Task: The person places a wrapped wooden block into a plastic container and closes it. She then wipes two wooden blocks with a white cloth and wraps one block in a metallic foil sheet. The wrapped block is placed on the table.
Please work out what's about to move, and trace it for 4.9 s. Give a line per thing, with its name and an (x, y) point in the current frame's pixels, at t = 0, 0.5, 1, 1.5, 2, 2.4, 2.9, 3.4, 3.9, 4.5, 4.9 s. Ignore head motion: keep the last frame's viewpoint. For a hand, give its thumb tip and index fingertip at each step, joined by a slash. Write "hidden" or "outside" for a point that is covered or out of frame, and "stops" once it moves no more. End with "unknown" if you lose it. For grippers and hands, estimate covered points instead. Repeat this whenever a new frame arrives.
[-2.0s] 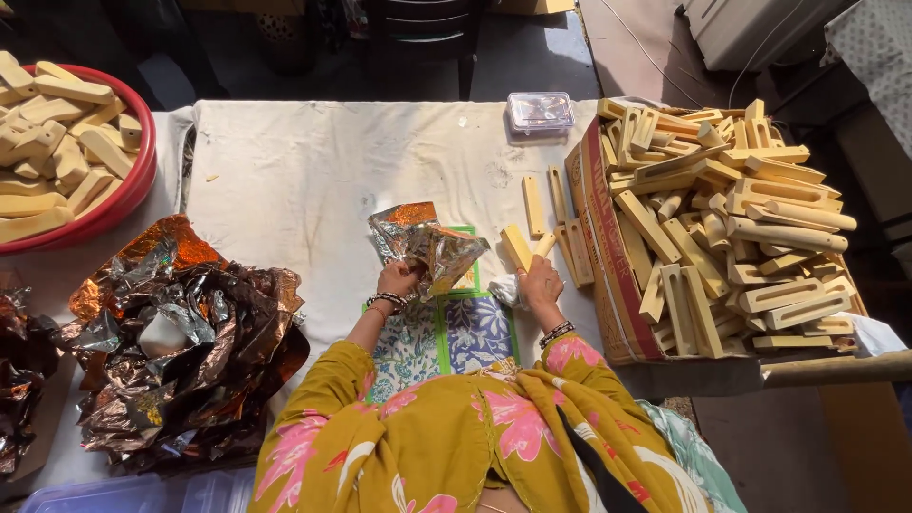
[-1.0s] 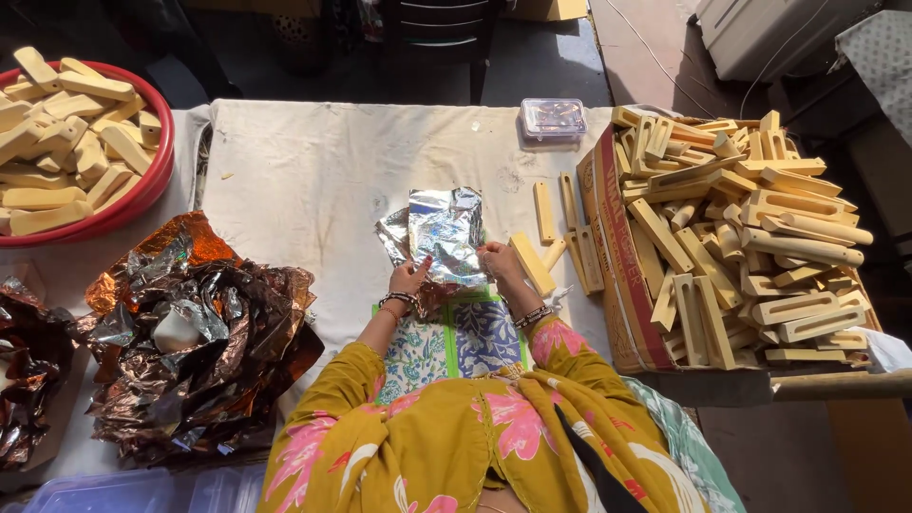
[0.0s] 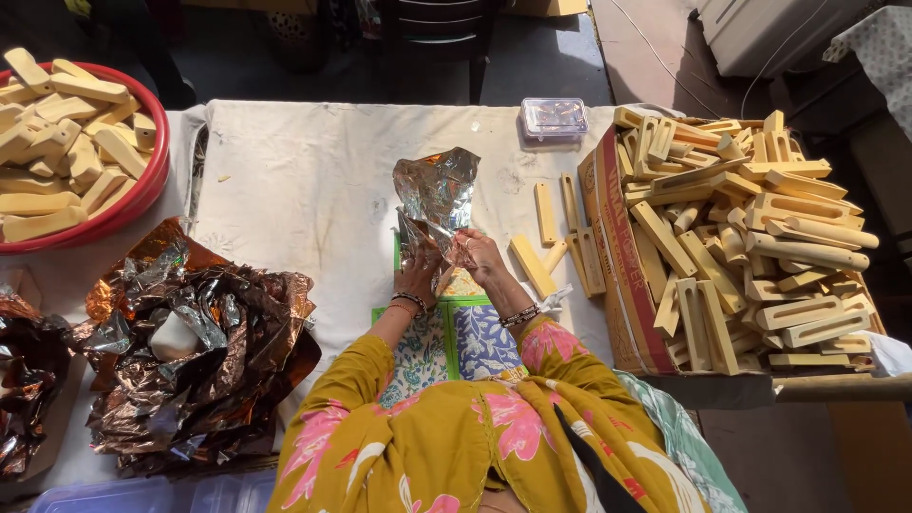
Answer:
copper foil sheet: (437, 197) (429, 234) (422, 234) (410, 247) (414, 266) (419, 238) (427, 234) (418, 238) (427, 245) stops
silver foil sheet: (416, 242) hidden hidden hidden hidden hidden hidden hidden hidden hidden (422, 303)
thick wooden block: (532, 265) (532, 265) (532, 265) (532, 265) (527, 248) (510, 233) (415, 253) (413, 274) stops
left hand: (434, 298)/(440, 256) (434, 294)/(415, 292) (431, 279)/(432, 252) (429, 301)/(426, 276) (430, 297)/(430, 293) (432, 281)/(433, 245) (418, 296)/(415, 283) (410, 305)/(408, 298) (397, 280)/(398, 273) (412, 279)/(412, 270) (416, 283)/(421, 273)
right hand: (460, 232)/(457, 230) (452, 262)/(452, 260) (452, 273)/(446, 273) (454, 268)/(455, 266) (520, 273)/(538, 249) (510, 256)/(524, 235) (427, 271)/(424, 247) (439, 285)/(427, 264) (425, 281)/(426, 260) (433, 280)/(423, 265) (435, 277)/(431, 269)

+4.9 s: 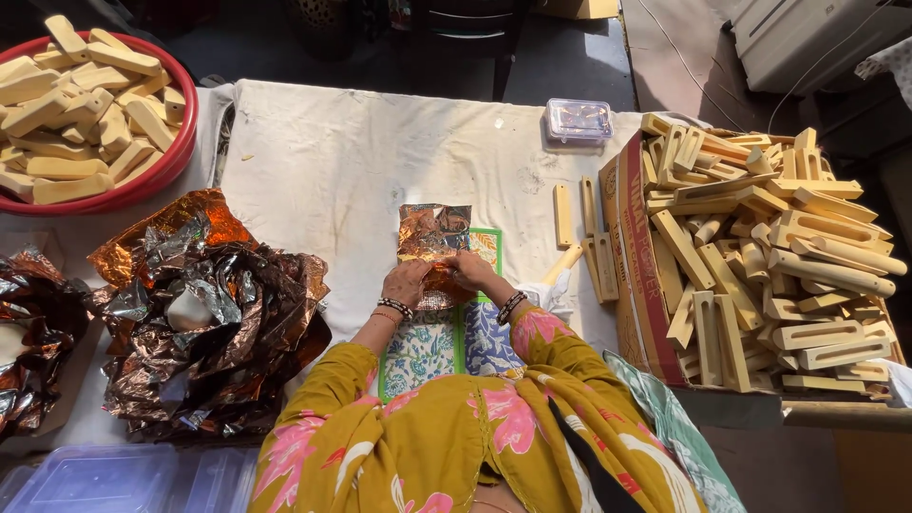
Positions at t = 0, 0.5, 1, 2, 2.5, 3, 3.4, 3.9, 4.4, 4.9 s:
copper foil sheet: (433, 242) (433, 243) (431, 244) (430, 240) (431, 243) (427, 247) (432, 246) (433, 242) (434, 248) (436, 262)
thick wooden block: (432, 268) (433, 267) (436, 270) (433, 267) (435, 267) (433, 262) (435, 258) (436, 247) (436, 252) (436, 261)
left hand: (426, 276)/(431, 266) (417, 264)/(420, 258) (426, 277)/(429, 259) (419, 278)/(428, 253) (421, 267)/(419, 253) (418, 266)/(418, 255) (413, 268)/(419, 250) (408, 257)/(413, 239) (410, 258)/(411, 243) (413, 261)/(414, 255)
right hand: (445, 271)/(441, 263) (450, 262)/(451, 267) (451, 259)/(449, 261) (452, 283)/(443, 257) (462, 269)/(444, 253) (453, 262)/(446, 253) (451, 266)/(448, 250) (451, 248)/(455, 235) (457, 260)/(459, 246) (455, 257)/(458, 249)

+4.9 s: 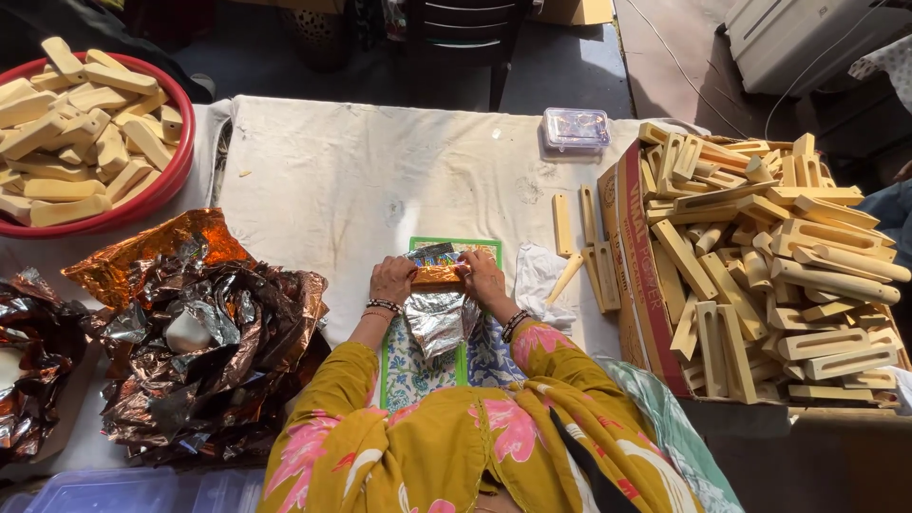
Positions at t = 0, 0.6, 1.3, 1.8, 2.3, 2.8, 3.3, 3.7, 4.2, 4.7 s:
copper foil sheet: (436, 274) (434, 277) (433, 274) (432, 277) (471, 221) (461, 249) (443, 255) (435, 258) (478, 254) (581, 249)
silver foil sheet: (439, 321) (439, 321) (439, 321) (439, 321) (454, 332) (439, 341) (439, 341) (439, 341) (421, 335) (429, 343)
thick wooden block: (436, 274) (434, 277) (433, 274) (432, 277) (471, 221) (461, 249) (443, 255) (435, 258) (478, 254) (581, 249)
left hand: (413, 273)/(415, 267) (413, 272)/(414, 264) (411, 273)/(418, 260) (413, 275)/(416, 267) (446, 322)/(447, 294) (450, 277)/(453, 271) (449, 258)/(449, 253) (450, 264)/(440, 259) (443, 295)/(433, 285) (435, 339)/(433, 312)
right hand: (456, 268)/(458, 261) (458, 267)/(457, 266) (458, 274)/(459, 263) (453, 284)/(452, 262) (484, 242)/(479, 237) (479, 265)/(464, 270) (461, 278)/(449, 268) (451, 284)/(450, 263) (489, 284)/(492, 268) (574, 272)/(575, 267)

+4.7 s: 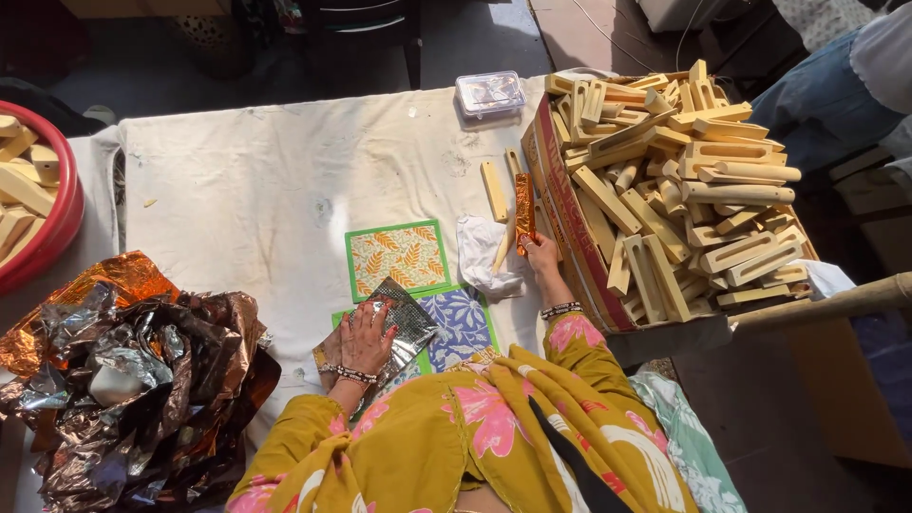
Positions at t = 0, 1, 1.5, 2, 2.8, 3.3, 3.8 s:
copper foil sheet: (523, 212) (515, 232) (498, 210) (507, 214) stops
thick wooden block: (523, 212) (515, 232) (498, 210) (507, 214) stops
right hand: (521, 236)/(521, 231) (516, 253)/(517, 253) (500, 230)/(494, 231) (511, 230)/(514, 228) (520, 224)/(517, 226) (527, 234)/(533, 235) (539, 256)/(553, 235)

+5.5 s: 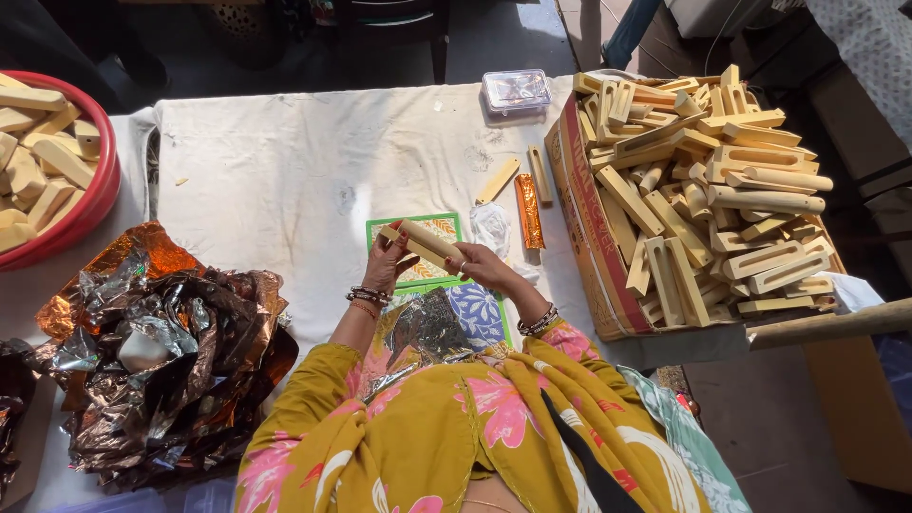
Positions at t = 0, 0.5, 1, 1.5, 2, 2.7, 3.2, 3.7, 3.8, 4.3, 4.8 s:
white cloth: (490, 228) (490, 228) (490, 228) (490, 228) (490, 228) (493, 232) (469, 220) (407, 163) (397, 183) (397, 210) (424, 223)
wooden block with hole: (497, 181) (497, 181) (497, 181) (501, 167) (446, 211) (401, 287) (399, 244) (402, 233) (413, 268) (406, 278) (388, 249)
slotted wooden block: (413, 247) (406, 284) (420, 302) (419, 306) (416, 282) (403, 302) (401, 256) stops
slotted wooden block: (433, 242) (562, 229) (562, 251) stops
left hand: (406, 235)/(404, 224) (381, 265)/(389, 263) (409, 284)/(411, 282) (410, 290)/(412, 286) (396, 271)/(402, 264) (384, 276)/(378, 270) (380, 241)/(367, 239) (367, 210)/(362, 215) (385, 218)/(379, 223) (407, 224)/(407, 219) (392, 205)/(384, 204)
right hand: (445, 259)/(441, 259) (556, 248)/(570, 242) (482, 200)/(491, 181) (474, 189)/(486, 182) (456, 248)/(454, 239) (483, 266)/(485, 251) (474, 218)/(475, 199) (445, 163)/(434, 161) (450, 161)/(436, 167) (416, 220)/(420, 214) (436, 214)/(430, 208)

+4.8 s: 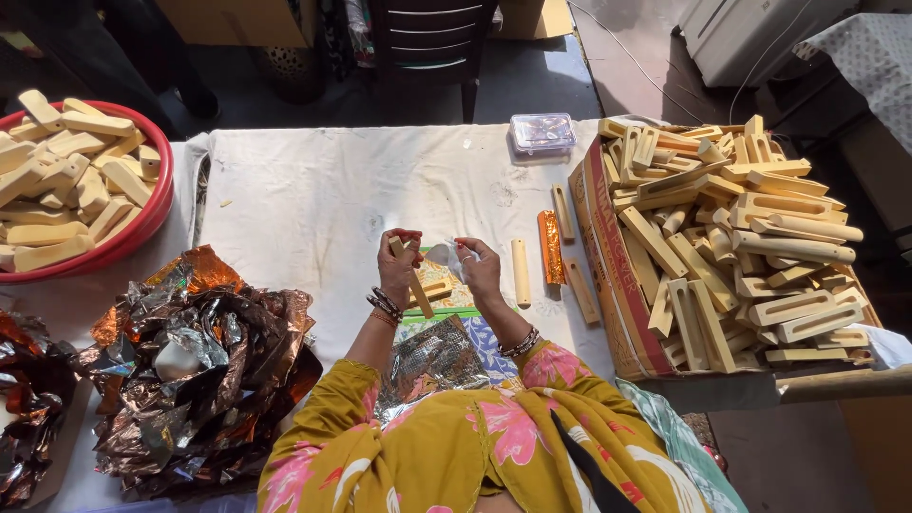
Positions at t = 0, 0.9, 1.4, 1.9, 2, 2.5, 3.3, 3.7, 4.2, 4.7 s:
white cloth: (450, 256) (422, 226) (444, 209) (459, 196) (448, 208) (439, 199) (457, 209) (429, 226) (404, 247) (394, 242)
wooden block with hole: (412, 278) (425, 219) (426, 246) (440, 251) (426, 251) (447, 261) (431, 255) (434, 261) (442, 234) (428, 233)
left hand: (417, 236)/(409, 235) (417, 243)/(427, 239) (417, 230)/(434, 238) (445, 253)/(441, 250) (428, 246)/(431, 249) (430, 244)/(454, 263) (430, 250)/(439, 249) (422, 236)/(440, 264) (429, 245)/(446, 253) (418, 240)/(432, 242)
right hand: (458, 246)/(453, 241) (412, 257)/(403, 240) (426, 220)/(415, 211) (463, 187)/(466, 188) (460, 202)/(462, 194) (448, 197)/(442, 191) (472, 200)/(468, 197) (434, 218)/(429, 219) (420, 251)/(410, 244) (429, 251)/(424, 242)

